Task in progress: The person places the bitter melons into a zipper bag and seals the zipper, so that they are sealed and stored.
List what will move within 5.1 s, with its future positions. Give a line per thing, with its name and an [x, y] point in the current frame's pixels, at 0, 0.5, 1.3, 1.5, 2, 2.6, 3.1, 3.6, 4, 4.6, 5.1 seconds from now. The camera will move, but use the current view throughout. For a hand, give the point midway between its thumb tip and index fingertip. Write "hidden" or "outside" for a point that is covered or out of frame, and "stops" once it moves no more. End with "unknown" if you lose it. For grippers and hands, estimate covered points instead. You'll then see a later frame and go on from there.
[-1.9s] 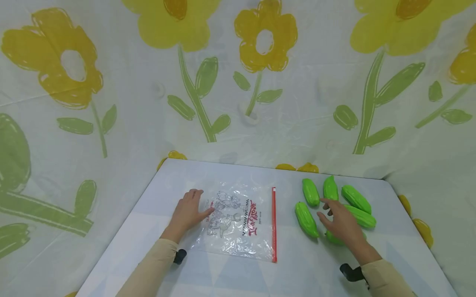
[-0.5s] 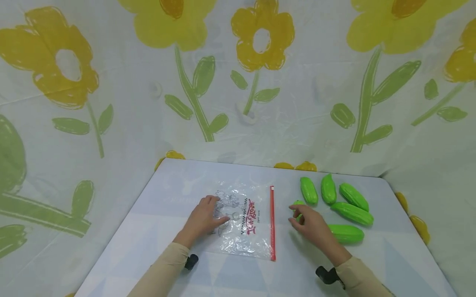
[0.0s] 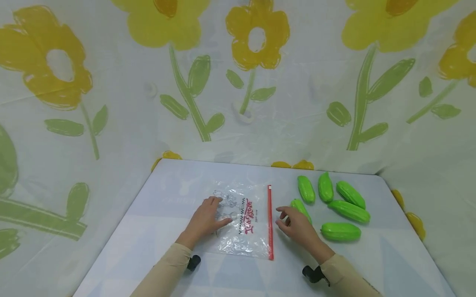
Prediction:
clear zipper bag with red zip: [234, 219] [234, 220] [229, 220] [223, 219] [219, 219] [219, 220] [219, 220] [219, 219] [219, 218] [220, 215] [221, 214]
left hand: [225, 211] [228, 212] [231, 215] [234, 214] [253, 216] [254, 216] [255, 216] [256, 220] [254, 220] [249, 206] [244, 211]
right hand: [275, 218] [271, 217] [267, 214] [265, 215] [262, 217] [260, 220] stops

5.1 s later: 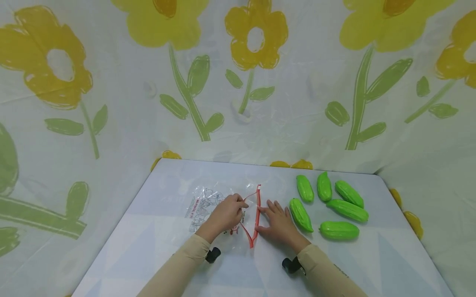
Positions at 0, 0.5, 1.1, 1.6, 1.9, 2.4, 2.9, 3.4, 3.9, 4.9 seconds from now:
left hand: [243, 210] [249, 208] [244, 200] [248, 211] [243, 202] [243, 201] [247, 208] [248, 211] [247, 204] [245, 204]

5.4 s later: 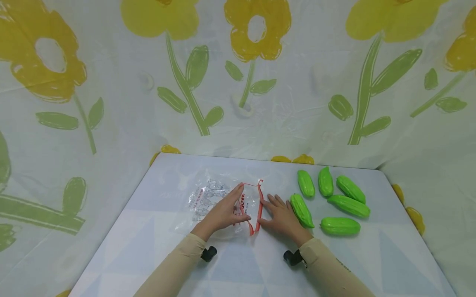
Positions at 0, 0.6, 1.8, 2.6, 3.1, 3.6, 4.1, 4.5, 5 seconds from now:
right hand: [258, 212] [258, 212] [262, 213] [275, 209] [288, 206] [297, 206] [299, 209] stops

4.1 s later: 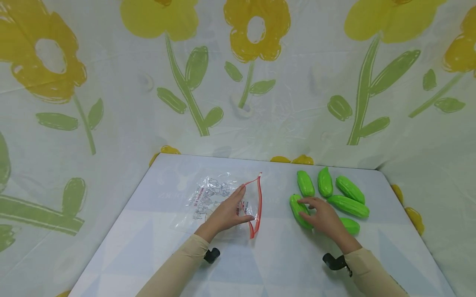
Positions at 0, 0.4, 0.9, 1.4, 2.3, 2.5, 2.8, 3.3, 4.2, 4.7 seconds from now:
green bitter melon: [300, 211] [299, 211] [298, 212] [297, 211] [293, 210] [293, 210] [292, 208] [288, 206] [277, 203] [274, 204]
right hand: [298, 209] [297, 210] [295, 210] [293, 212] [291, 209] [291, 208] [291, 207] [287, 206] [275, 206] [272, 207]

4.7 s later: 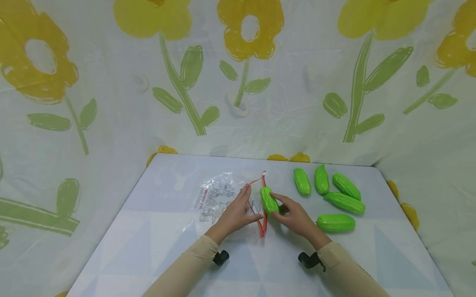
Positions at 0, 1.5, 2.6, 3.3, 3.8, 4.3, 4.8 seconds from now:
green bitter melon: [269, 202] [262, 204] [259, 203] stops
right hand: [269, 205] [264, 205] [261, 206] [262, 206] [269, 207] [288, 205] [307, 208]

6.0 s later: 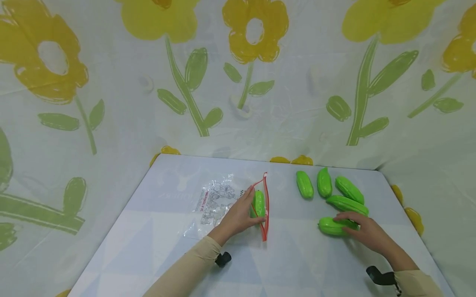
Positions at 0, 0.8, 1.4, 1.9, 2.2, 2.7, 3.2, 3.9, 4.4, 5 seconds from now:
green bitter melon: [338, 227] [314, 219] [303, 216] [302, 216] [302, 216] [300, 216] [294, 213] [280, 211] [274, 210] [269, 209]
right hand: [336, 226] [309, 215] [301, 211] [301, 211] [302, 211] [300, 211] [293, 209] [278, 209] [272, 208] [267, 204]

